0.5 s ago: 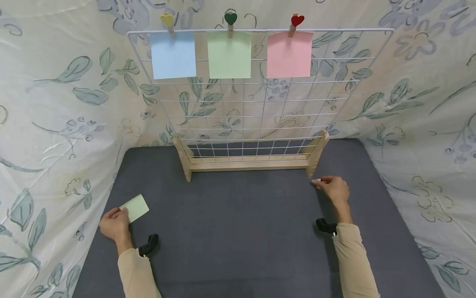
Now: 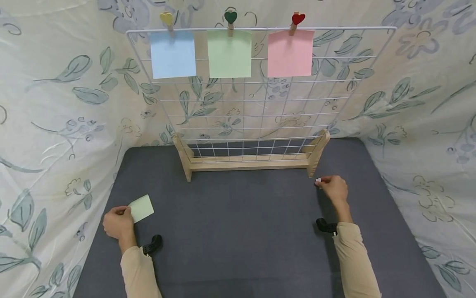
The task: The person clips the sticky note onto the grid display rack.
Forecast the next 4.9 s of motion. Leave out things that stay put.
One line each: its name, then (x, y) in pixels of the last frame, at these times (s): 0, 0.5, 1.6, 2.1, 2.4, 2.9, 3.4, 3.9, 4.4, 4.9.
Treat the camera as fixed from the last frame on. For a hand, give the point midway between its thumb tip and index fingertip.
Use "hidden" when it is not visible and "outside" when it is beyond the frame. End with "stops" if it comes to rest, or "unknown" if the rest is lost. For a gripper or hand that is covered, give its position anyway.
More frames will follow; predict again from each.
light green sticky note: (141, 209) (147, 198) (164, 191) (173, 185) (178, 177) (193, 166) (213, 159) (240, 153) (263, 146) (287, 135)
wooden clothespin with pale lilac heart: (318, 182) (321, 181) (330, 171) (334, 163) (335, 158) (333, 148) (334, 140) (332, 134) (342, 117) (348, 99)
left hand: (124, 209) (133, 201) (152, 187) (161, 182) (166, 173) (180, 161) (201, 150) (229, 142) (252, 135) (276, 123)
right hand: (321, 181) (324, 180) (332, 168) (335, 159) (335, 153) (334, 143) (335, 135) (332, 129) (341, 110) (348, 90)

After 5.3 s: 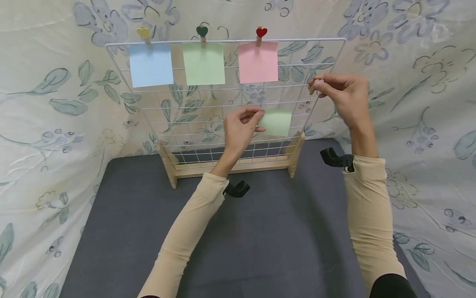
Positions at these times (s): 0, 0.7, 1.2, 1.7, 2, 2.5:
light green sticky note: (275, 123) (298, 98) (301, 82) (303, 70) (302, 66) (305, 62)
wooden clothespin with pale lilac heart: (315, 86) (326, 59) (325, 32) (317, 31) (314, 33) (312, 37)
left hand: (265, 111) (285, 85) (290, 67) (294, 53) (292, 50) (294, 46)
right hand: (315, 80) (328, 51) (329, 22) (320, 20) (316, 22) (313, 26)

